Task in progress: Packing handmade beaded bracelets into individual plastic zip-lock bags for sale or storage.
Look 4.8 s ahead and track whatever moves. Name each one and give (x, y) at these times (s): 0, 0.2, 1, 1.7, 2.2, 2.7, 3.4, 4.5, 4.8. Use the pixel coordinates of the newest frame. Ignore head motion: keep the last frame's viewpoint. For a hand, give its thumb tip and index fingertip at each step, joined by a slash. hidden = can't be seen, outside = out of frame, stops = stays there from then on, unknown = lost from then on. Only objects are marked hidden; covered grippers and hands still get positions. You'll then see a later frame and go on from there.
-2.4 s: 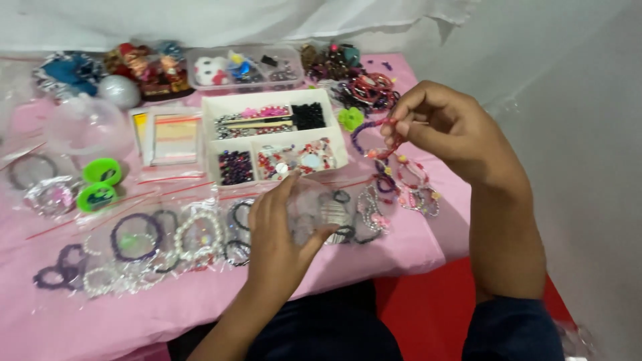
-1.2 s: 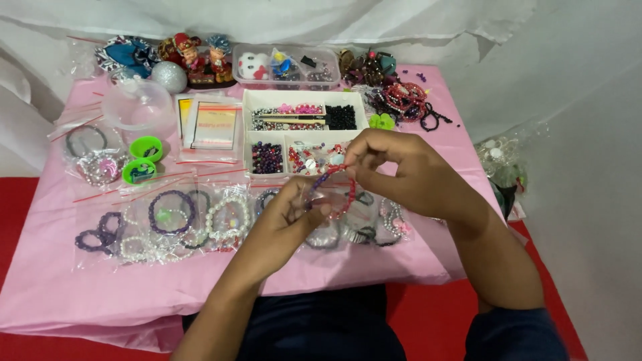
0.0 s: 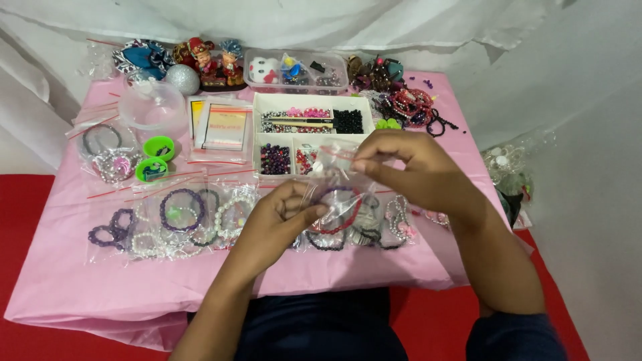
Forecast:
purple and red beaded bracelet: (336, 210) (335, 206) (330, 205) (313, 225) (303, 236) (312, 236) (310, 230) (315, 241) (317, 226)
clear zip-lock bag: (334, 193) (337, 188) (336, 190) (315, 210) (316, 215) (313, 219) (311, 216) (321, 222) (315, 208)
left hand: (323, 212)/(321, 195) (319, 217)/(314, 213) (324, 227)/(324, 207) (284, 199)/(284, 193) (293, 202)/(292, 199) (307, 211)/(304, 205) (300, 203)/(298, 204) (291, 191)/(295, 185) (278, 196)/(281, 181)
right hand: (361, 165)/(349, 170) (362, 160)/(353, 162) (372, 164)/(360, 161) (343, 211)/(343, 203) (350, 210)/(348, 183) (316, 210)/(310, 207) (314, 207)/(308, 207) (330, 248)/(327, 225) (336, 224)/(335, 223)

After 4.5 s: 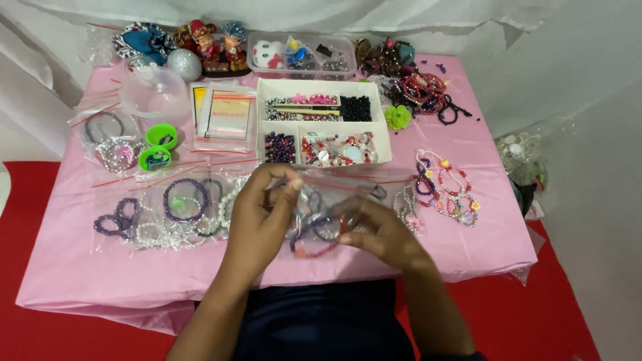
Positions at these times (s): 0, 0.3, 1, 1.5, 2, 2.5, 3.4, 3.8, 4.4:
purple and red beaded bracelet: (320, 235) (322, 219) (329, 204) (325, 206) (274, 201) (198, 199) (202, 208) (211, 201) (201, 203)
clear zip-lock bag: (327, 216) (321, 200) (332, 191) (321, 196) (269, 194) (195, 195) (201, 202) (210, 194) (201, 196)
left hand: (296, 183)/(300, 177) (282, 189)/(285, 172) (316, 233)/(301, 194) (307, 235)/(304, 224) (255, 217)/(253, 205) (187, 207)/(164, 196) (198, 209)/(192, 180) (206, 210)/(204, 183) (293, 239)/(297, 233)
right hand: (335, 242)/(333, 218) (342, 216)/(341, 216) (337, 221)/(338, 214) (340, 222)/(345, 205) (298, 214)/(303, 203) (220, 210)/(220, 206) (243, 221)/(244, 222) (285, 213)/(281, 215) (295, 131)/(290, 137)

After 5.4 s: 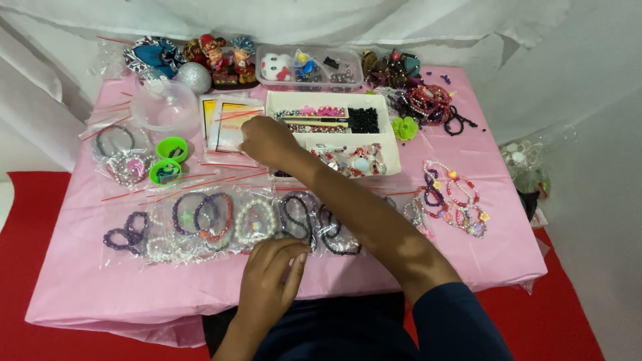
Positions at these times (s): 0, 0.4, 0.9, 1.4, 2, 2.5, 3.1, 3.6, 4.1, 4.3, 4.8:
clear zip-lock bag: (237, 128) (234, 127) (336, 233) (352, 237) (342, 256) (341, 267) (330, 268) (377, 293) (356, 264) (353, 258) (354, 250)
left hand: (302, 256)/(307, 250) (295, 254)/(301, 248) (290, 249)/(288, 205) (328, 265)/(322, 269) (344, 292)/(321, 292) (321, 265)/(318, 274) (347, 288)/(332, 306) (330, 279)/(347, 253) (326, 268)/(331, 271) (321, 258)/(294, 269) (327, 255)/(307, 265)
right hand: (244, 145)/(257, 149) (235, 115)/(248, 130) (353, 191)/(327, 193) (377, 247)/(375, 253) (343, 275)/(336, 280) (359, 264)/(359, 270) (336, 274)/(327, 257) (375, 298)/(364, 262) (373, 277)/(363, 258) (367, 290)/(362, 242) (368, 284)/(363, 231)

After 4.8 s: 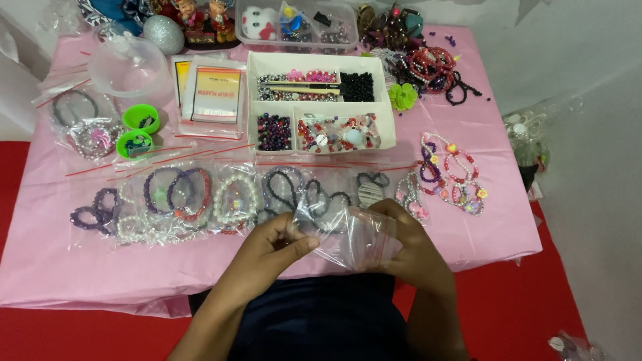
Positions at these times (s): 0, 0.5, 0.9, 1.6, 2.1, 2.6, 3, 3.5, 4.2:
clear zip-lock bag: (343, 237) (346, 247) (343, 244) (347, 238) (326, 229) (326, 242) (332, 239) (352, 236) (355, 237)
white pearl bracelet with flower charms: (446, 160) (446, 160) (446, 160) (446, 160) (446, 160) (446, 160) (446, 160) (448, 164) (500, 140)
left hand: (315, 239)/(293, 249) (328, 240)/(323, 241) (327, 227)/(310, 239) (314, 234)/(321, 233) (293, 222)/(281, 238) (350, 267)/(331, 208) (342, 263)/(331, 211) (357, 256)/(357, 209) (363, 262)/(363, 212)
right hand: (358, 270)/(355, 212) (348, 282)/(345, 224) (349, 277)/(346, 221) (354, 271)/(352, 210) (366, 233)/(352, 220) (343, 245)/(332, 223) (375, 225)/(367, 209) (442, 146)/(442, 164) (540, 117)/(532, 120)

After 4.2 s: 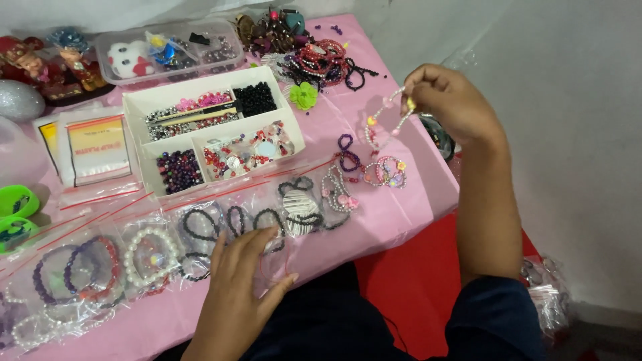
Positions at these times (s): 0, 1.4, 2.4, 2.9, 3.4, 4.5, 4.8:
clear zip-lock bag: (276, 256) (259, 259) (222, 237) (227, 239) (241, 257) (243, 262) (244, 257)
white pearl bracelet with flower charms: (389, 118) (297, 164) (230, 203) (235, 230) (249, 250) (248, 269) (253, 263)
left hand: (292, 277)/(276, 229) (291, 277)/(267, 223) (269, 238)/(170, 193) (274, 242)/(192, 194) (278, 285)/(226, 214) (230, 247)/(236, 219) (246, 265)/(245, 247)
right hand: (411, 90)/(405, 95) (322, 124)/(311, 122) (236, 175)/(233, 168) (241, 216)/(244, 213) (259, 246)/(249, 237) (250, 236)/(247, 229) (256, 212)/(250, 225)

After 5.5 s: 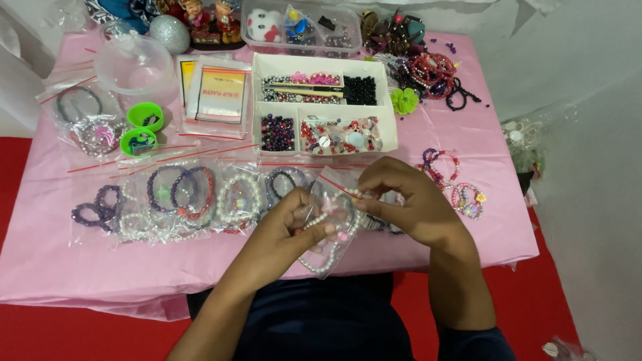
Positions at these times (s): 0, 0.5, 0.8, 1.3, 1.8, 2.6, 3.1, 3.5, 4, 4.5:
clear zip-lock bag: (330, 221) (334, 228) (332, 231) (332, 229) (344, 214) (337, 227) (336, 219) stops
white pearl bracelet with flower charms: (330, 231) (335, 238) (332, 240) (332, 239) (346, 222) (339, 233) (336, 230) (332, 228) stops
left hand: (332, 226)/(324, 213) (336, 229)/(338, 199) (329, 216)/(342, 201) (324, 211)/(339, 198) (322, 230)/(320, 222) (354, 245)/(358, 238) (322, 208)/(326, 208) (316, 205)/(316, 204) (324, 207)/(319, 209) (326, 212)/(323, 214)
right hand: (358, 205)/(352, 192) (350, 197)/(356, 200) (344, 204)/(339, 209) (343, 214)/(341, 216) (362, 179)/(357, 185) (352, 191)/(343, 192) (351, 203)/(355, 212) (359, 197)/(352, 198) (339, 208)/(330, 198) (332, 214)/(332, 212)

